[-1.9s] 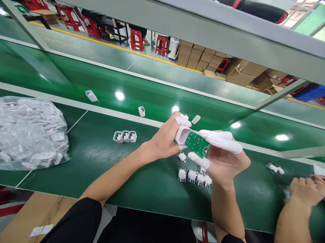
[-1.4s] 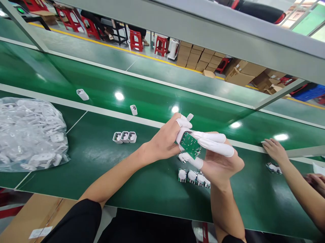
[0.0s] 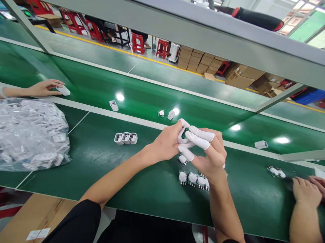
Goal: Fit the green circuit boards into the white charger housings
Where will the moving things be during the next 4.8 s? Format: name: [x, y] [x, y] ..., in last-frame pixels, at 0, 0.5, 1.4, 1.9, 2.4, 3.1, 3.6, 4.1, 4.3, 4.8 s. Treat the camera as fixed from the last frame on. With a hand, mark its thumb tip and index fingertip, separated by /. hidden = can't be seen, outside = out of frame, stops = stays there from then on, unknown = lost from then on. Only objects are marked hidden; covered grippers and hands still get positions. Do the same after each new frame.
white charger housing: [183, 136] [182, 133] [150, 112] hidden [144, 110] [127, 100] stops
white charger housing: [171, 115] [171, 115] [171, 115] [171, 115] [171, 115] [171, 115] [104, 95] [139, 101] [151, 103] [173, 135]
green circuit board: [161, 113] [161, 113] [161, 113] [161, 113] [161, 113] [127, 99] [106, 91] [125, 86] hidden [202, 139]
left hand: [191, 144]/[184, 135] [187, 142]/[185, 132] [158, 95]/[161, 112] [163, 109]/[162, 113] [161, 103]/[161, 108] [121, 98]/[116, 95] [119, 99]/[116, 92] unknown
right hand: [183, 143]/[187, 134] [184, 142]/[184, 140] [211, 137]/[215, 135] [207, 139]/[209, 137] [209, 140]/[211, 139] [200, 139]/[203, 138] [198, 139]/[201, 137] [226, 135]/[230, 136] [205, 138]/[209, 131] [187, 145]/[190, 127]

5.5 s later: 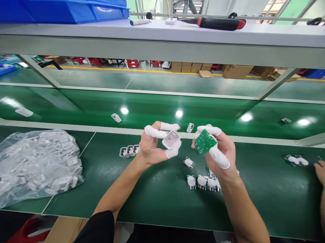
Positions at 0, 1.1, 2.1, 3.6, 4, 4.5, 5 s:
white charger housing: [171, 140] [175, 147] [177, 139] [174, 141] [176, 136] [185, 135] [191, 135]
green circuit board: [205, 142] [190, 158] [184, 137] [180, 139] [181, 130] hidden hidden
left hand: [181, 145]/[168, 137] [176, 152]/[181, 141] [175, 133]/[179, 134] [176, 134]/[176, 130] [178, 126]/[181, 122] [181, 128]/[189, 130] [186, 130]/[186, 137]
right hand: [207, 147]/[200, 130] [186, 167]/[196, 149] [179, 157]/[194, 138] [180, 146]/[182, 140] [184, 142]/[188, 136] [192, 130]/[190, 132] [195, 125]/[186, 131]

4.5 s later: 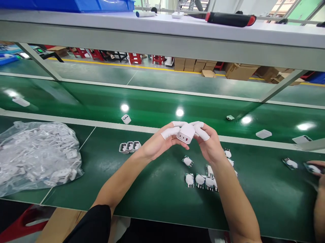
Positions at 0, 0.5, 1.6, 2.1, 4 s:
white charger housing: [186, 133] [192, 134] [182, 115] stops
white charger housing: [264, 134] [264, 134] [264, 134] [184, 125] [222, 132]
green circuit board: [230, 117] [230, 117] [206, 113] [215, 114] [245, 141]
left hand: [182, 126]/[190, 128] [187, 128]/[187, 135] [170, 113]/[170, 117] [189, 124]/[186, 127] [237, 139]/[241, 124]
right hand: [193, 128]/[191, 131] [196, 124]/[186, 129] [203, 114]/[202, 112] [210, 116]/[211, 109] [248, 148]/[261, 130]

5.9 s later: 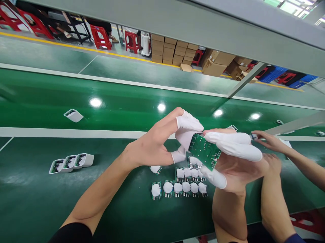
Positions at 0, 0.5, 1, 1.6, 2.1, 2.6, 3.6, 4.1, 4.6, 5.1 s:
white charger housing: [186, 138] [186, 139] [186, 139] [170, 114] [172, 118] [163, 114] stops
green circuit board: [205, 151] [202, 150] [195, 140] hidden hidden hidden hidden hidden hidden hidden
white charger housing: [84, 161] [84, 161] [84, 161] [84, 161] [84, 161] [84, 161] [83, 162] [98, 186] [99, 191] [83, 203]
green circuit board: hidden hidden hidden hidden hidden hidden hidden [104, 184] [93, 193] [77, 207]
left hand: [189, 151]/[208, 134] [188, 151]/[211, 136] [194, 158]/[205, 132] [167, 106]/[166, 110] [173, 122]/[174, 119] [163, 147]/[162, 140] [72, 177]/[46, 164] [97, 191]/[96, 184] [98, 195]/[90, 199] [93, 209]/[96, 187]
right hand: [255, 138]/[246, 137] [249, 155]/[241, 146] [189, 152]/[203, 138] [224, 150]/[234, 128] unknown

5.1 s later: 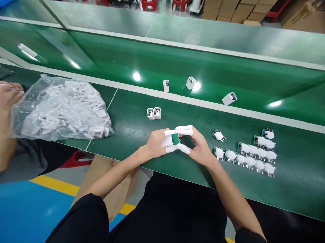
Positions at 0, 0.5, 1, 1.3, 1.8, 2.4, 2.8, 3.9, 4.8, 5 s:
white charger housing: [170, 140] [173, 145] [173, 149] [173, 149] [173, 151] [174, 150] [173, 141] [195, 135] [187, 126] [173, 117]
green circuit board: [176, 139] [190, 148] [183, 149] [183, 149] [182, 150] [181, 149] [174, 141] hidden hidden hidden
left hand: [177, 146]/[176, 133] [178, 156]/[179, 138] [177, 149]/[177, 142] [181, 155]/[179, 142] [180, 154]/[176, 144] [180, 159]/[175, 143] [180, 149]/[176, 136] [198, 144]/[186, 138] [176, 136]/[167, 126] [153, 121]/[146, 108]
right hand: [177, 145]/[177, 133] [191, 164]/[197, 140] [183, 167]/[189, 143] [182, 166]/[188, 143] [181, 167]/[186, 144] [178, 157]/[181, 141] [188, 152]/[191, 135] [200, 133]/[196, 126] [183, 132]/[190, 119] [175, 122]/[170, 112]

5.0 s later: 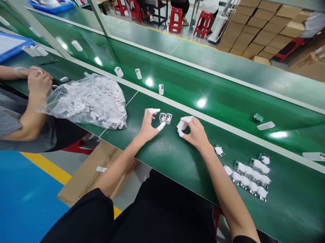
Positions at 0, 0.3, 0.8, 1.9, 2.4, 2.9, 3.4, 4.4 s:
white charger housing: [162, 117] [162, 118] [178, 110] [203, 113] [208, 106] [208, 110] [208, 110] [214, 111]
green circuit board: hidden hidden hidden [224, 116] [247, 125] [234, 119] [233, 119] [228, 114]
left hand: [164, 125]/[161, 113] [164, 123]/[164, 114] [179, 116]/[181, 111] [207, 123]/[222, 112] [209, 120]/[226, 98] [209, 128]/[229, 101] [208, 127]/[229, 101] [219, 128]/[234, 105]
right hand: [182, 130]/[181, 120] [177, 128]/[174, 122] [191, 114]/[190, 116] [213, 127]/[224, 107] [236, 135]/[272, 112] [218, 131]/[254, 108] [217, 133]/[251, 109] [212, 121]/[234, 96]

